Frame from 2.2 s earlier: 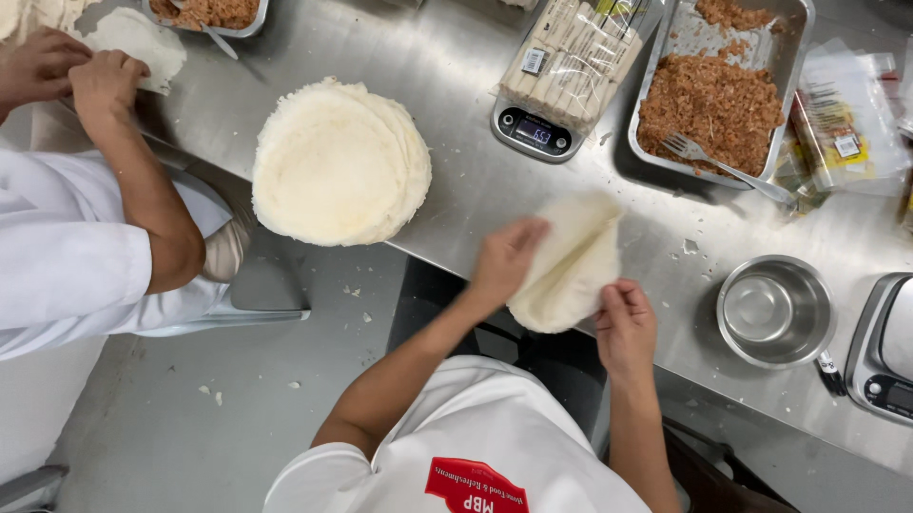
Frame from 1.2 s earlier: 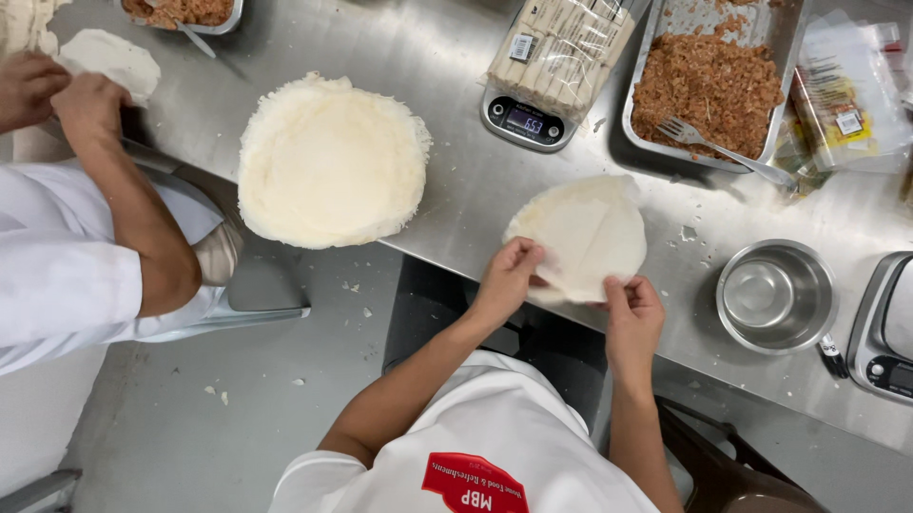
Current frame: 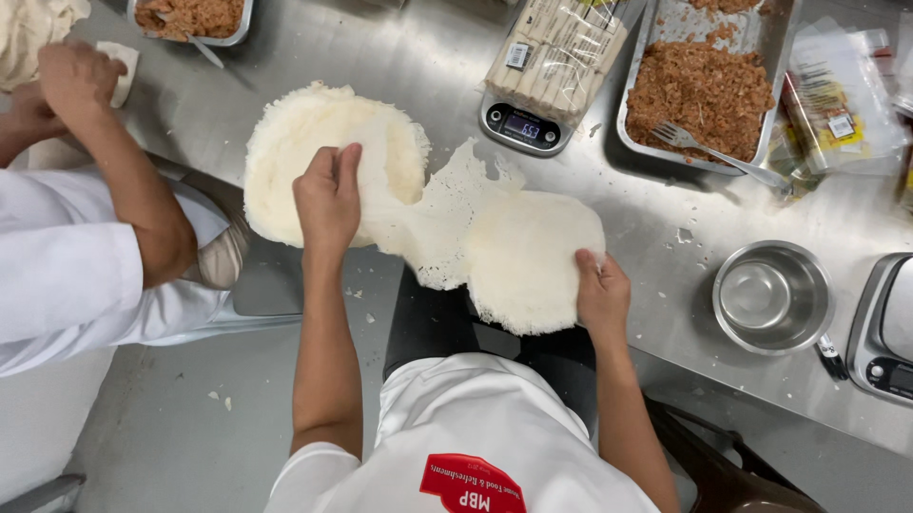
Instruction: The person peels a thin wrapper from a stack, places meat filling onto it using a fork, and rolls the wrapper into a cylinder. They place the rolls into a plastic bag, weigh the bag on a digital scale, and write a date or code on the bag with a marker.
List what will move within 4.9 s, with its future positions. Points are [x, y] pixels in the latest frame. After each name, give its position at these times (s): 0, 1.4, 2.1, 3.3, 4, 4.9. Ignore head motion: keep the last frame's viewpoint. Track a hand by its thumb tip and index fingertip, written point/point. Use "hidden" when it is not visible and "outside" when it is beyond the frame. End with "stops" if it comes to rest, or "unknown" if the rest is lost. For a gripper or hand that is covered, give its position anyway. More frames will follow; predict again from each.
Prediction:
thin round wrapper: [534, 261] [562, 246] [565, 244] [759, 317] [614, 254] [597, 259]
thin round wrapper: hidden hidden hidden [523, 229] [385, 160] [385, 160]
torn thin wrapper: [428, 214] [482, 199] [482, 199] [472, 179] hidden hidden
left hand: [360, 156]/[362, 175] [575, 318]/[567, 288] [581, 282]/[577, 279] [491, 193]/[467, 165] [597, 281]/[609, 278] [655, 196]/[653, 187]
right hand: [586, 255]/[581, 272] [602, 291]/[596, 282] [591, 292]/[589, 288] [771, 322]/[760, 336] [684, 260]/[730, 246] [728, 162]/[754, 157]

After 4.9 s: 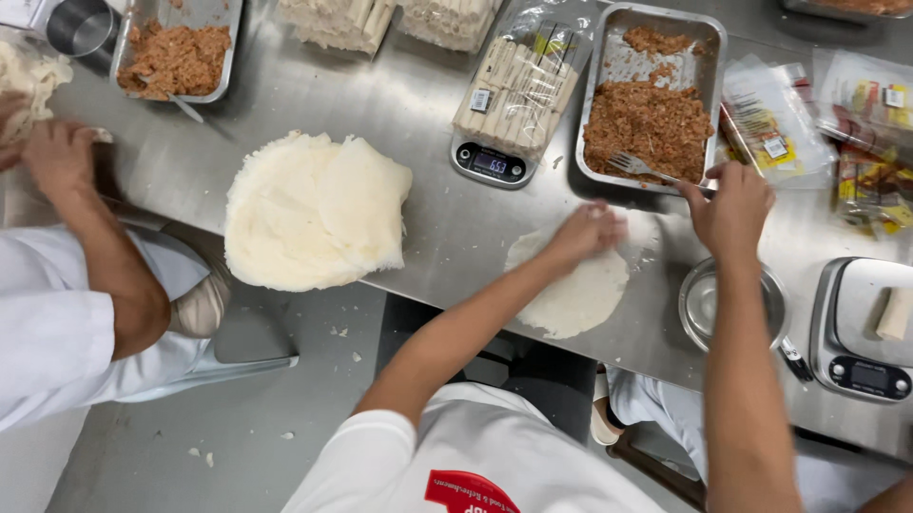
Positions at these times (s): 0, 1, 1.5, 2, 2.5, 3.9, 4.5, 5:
thin round wrapper: [571, 285] [571, 285] [566, 276] [564, 275] [567, 268] [581, 260] [592, 250] [581, 260]
metal fork: [671, 180] [647, 185] [596, 309] [656, 204] stops
left hand: [616, 219]/[614, 211] [575, 193]/[576, 187] [532, 268]/[529, 255] [544, 310]/[544, 311] [552, 304]/[554, 293] [550, 290]/[567, 282] [588, 258]/[579, 254] [562, 274]/[568, 269]
right hand: [678, 184]/[701, 179] [670, 198]/[660, 190] [621, 342]/[612, 332] [678, 220]/[672, 213] [569, 309]/[567, 291] [573, 305]/[579, 281] [596, 264]/[595, 260] [592, 275]/[629, 247]

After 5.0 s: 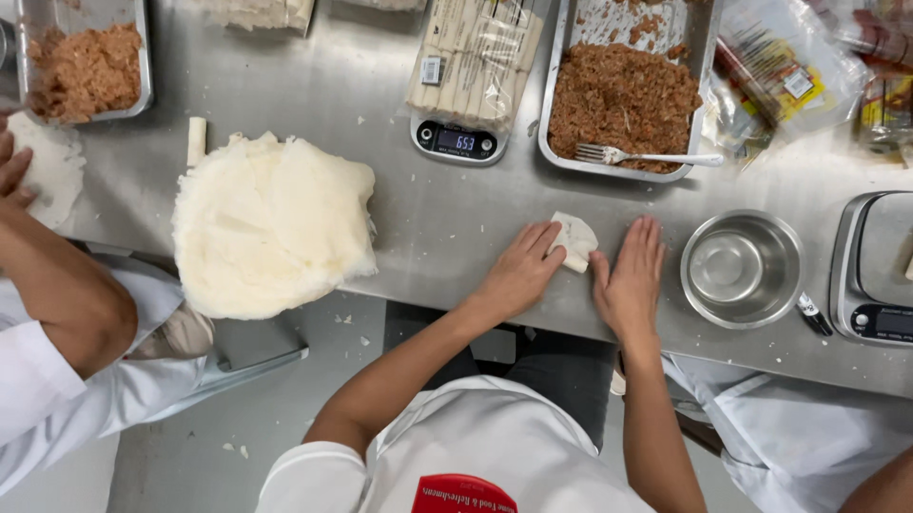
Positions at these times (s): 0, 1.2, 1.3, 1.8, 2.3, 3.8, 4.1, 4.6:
thin round wrapper: [573, 241] [575, 232] [578, 232] [574, 238] outside [469, 55] stops
thin round wrapper: [328, 208] [328, 208] [328, 208] [328, 208] [328, 208] [340, 211] [343, 178] [539, 262]
left hand: [553, 260]/[560, 253] [556, 238]/[565, 231] [559, 229]/[570, 223] [566, 220]/[568, 214] [507, 11]/[489, 7] [318, 192]/[289, 177] [357, 213]/[363, 201] [550, 219]/[552, 193]
right hand: [587, 257]/[626, 222] [587, 250]/[587, 239] [594, 238]/[591, 230] [583, 221]/[577, 212] [578, 244]/[573, 237] [510, 311]/[504, 293] [527, 322]/[534, 278] [613, 236]/[631, 212]

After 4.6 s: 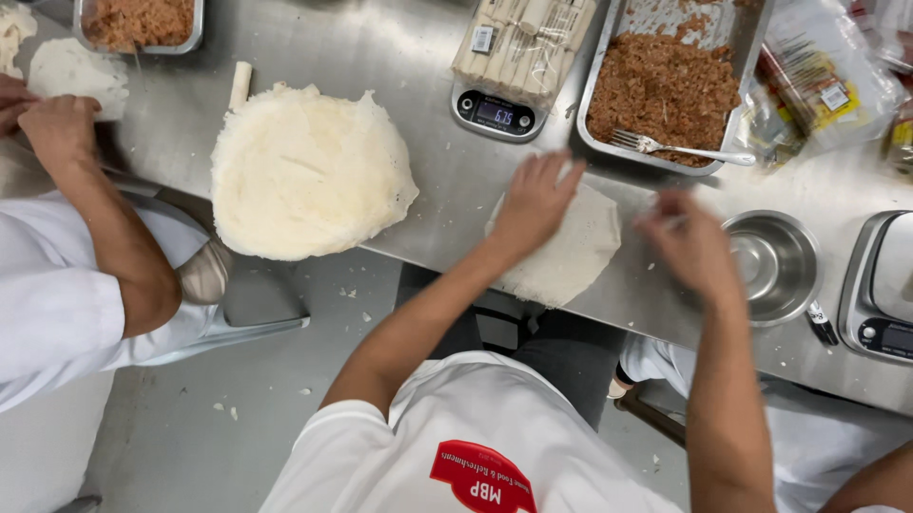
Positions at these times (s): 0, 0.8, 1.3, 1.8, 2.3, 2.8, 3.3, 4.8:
thin round wrapper: [559, 242] [578, 240] [581, 243] [582, 245] [588, 231] [582, 226] [575, 214] [602, 210]
metal fork: [682, 150] [668, 155] [687, 260] [656, 255] [691, 155] stops
left hand: [578, 197]/[584, 171] [611, 287]/[615, 225] [553, 308]/[557, 213] [558, 303]/[560, 219] [585, 257]/[575, 253] [564, 255]/[569, 249] [565, 255]/[573, 248] [586, 234]/[586, 226]
right hand: [637, 219]/[657, 199] [697, 164]/[692, 164] [697, 258]/[686, 247] [681, 264]/[675, 255] [706, 185]/[699, 174] [585, 271]/[587, 261] [589, 268]/[581, 241] [592, 247]/[595, 239]

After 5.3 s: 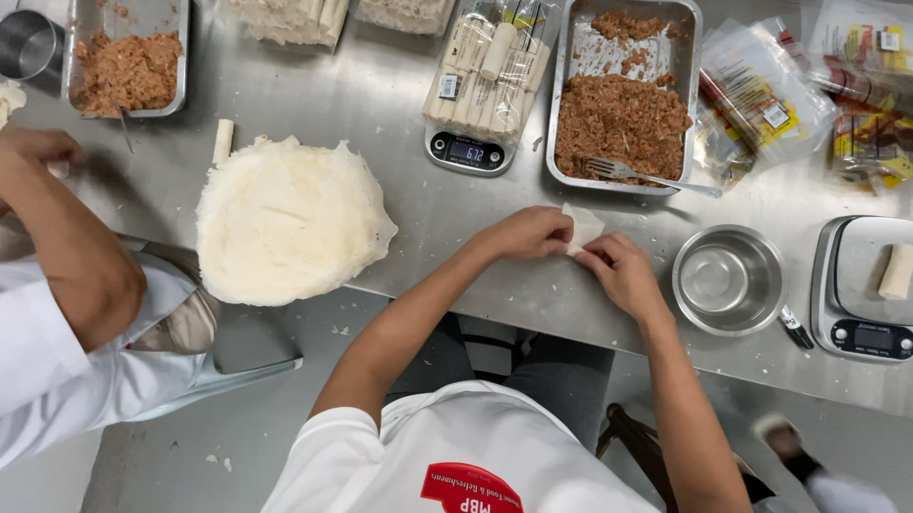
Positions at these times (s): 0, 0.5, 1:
thin round wrapper: [579, 229] [577, 232] [572, 251]
left hand: [568, 251]/[566, 243] [556, 245]/[571, 226] [561, 270]/[566, 260]
right hand: [579, 254]/[584, 250] [582, 261]/[586, 246] [651, 273]/[703, 253]

